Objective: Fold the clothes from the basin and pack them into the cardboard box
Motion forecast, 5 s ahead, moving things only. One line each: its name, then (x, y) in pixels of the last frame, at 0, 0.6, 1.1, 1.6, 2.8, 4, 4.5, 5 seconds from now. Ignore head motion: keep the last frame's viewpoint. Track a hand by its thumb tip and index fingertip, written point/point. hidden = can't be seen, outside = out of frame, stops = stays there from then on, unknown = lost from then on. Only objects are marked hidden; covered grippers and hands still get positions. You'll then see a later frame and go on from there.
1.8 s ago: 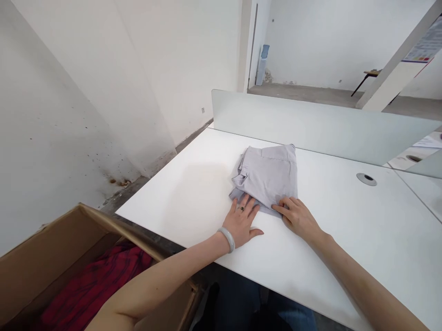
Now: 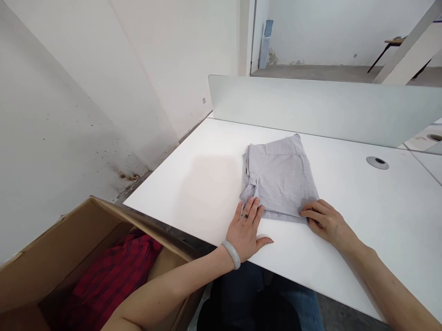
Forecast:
light gray folded trousers: (279, 179) (279, 179) (281, 179) (284, 181) (286, 184) (278, 221) (283, 228) (155, 235)
right hand: (310, 217)/(300, 218) (308, 216)/(300, 216) (314, 215)/(306, 213) (315, 219)/(308, 221) (327, 181)/(324, 180) (284, 178)/(286, 177) (294, 185)/(292, 186) (206, 184)/(205, 178)

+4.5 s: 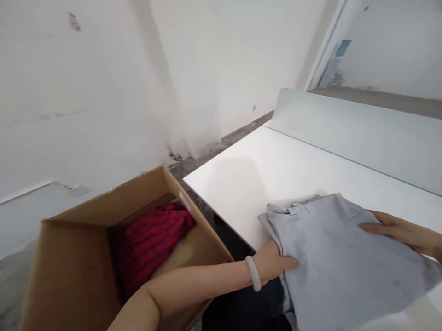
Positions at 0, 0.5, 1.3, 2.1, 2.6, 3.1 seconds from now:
light gray folded trousers: (342, 262) (230, 215) (125, 251) (137, 247) (152, 241) (137, 248)
left hand: (311, 266)/(299, 237) (151, 247)/(169, 215) (77, 286)/(62, 257) (122, 272)/(124, 248) unknown
right hand: (360, 221)/(352, 222) (270, 186)/(265, 181) (154, 216)/(148, 206) (170, 227)/(170, 226) (181, 241)/(183, 234) (175, 244)/(177, 241)

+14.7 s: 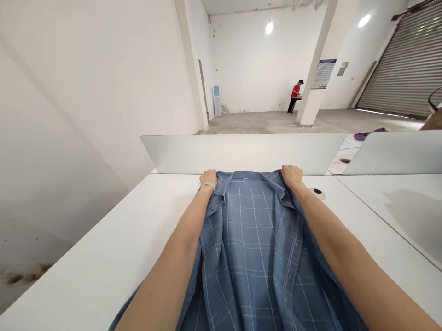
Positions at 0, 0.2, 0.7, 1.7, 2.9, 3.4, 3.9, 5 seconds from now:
blue checked shirt: (250, 250) (249, 251) (254, 267) (255, 271) (243, 261) (249, 262) (251, 255) (254, 255)
left hand: (213, 174)/(215, 175) (215, 179)/(215, 177) (201, 240)/(206, 226) (188, 269)/(187, 248) (94, 261)/(111, 246) (158, 206)/(158, 201) (217, 177)/(213, 179) (211, 209)/(215, 203)
right hand: (282, 171)/(284, 171) (285, 179)/(285, 174) (336, 261)/(328, 244) (321, 300)/(304, 274) (248, 181)/(245, 181) (254, 181)/(253, 183) (247, 187)/(246, 187) (243, 187)/(244, 188)

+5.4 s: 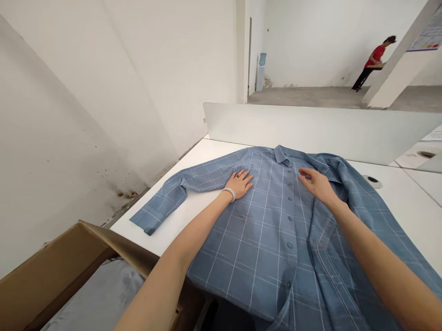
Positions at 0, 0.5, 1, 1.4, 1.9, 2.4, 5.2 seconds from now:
blue checked shirt: (285, 219) (285, 219) (285, 219) (289, 223) (289, 223) (291, 227) (288, 225)
right hand: (299, 176)/(297, 171) outside/(371, 318) outside outside outside outside unknown

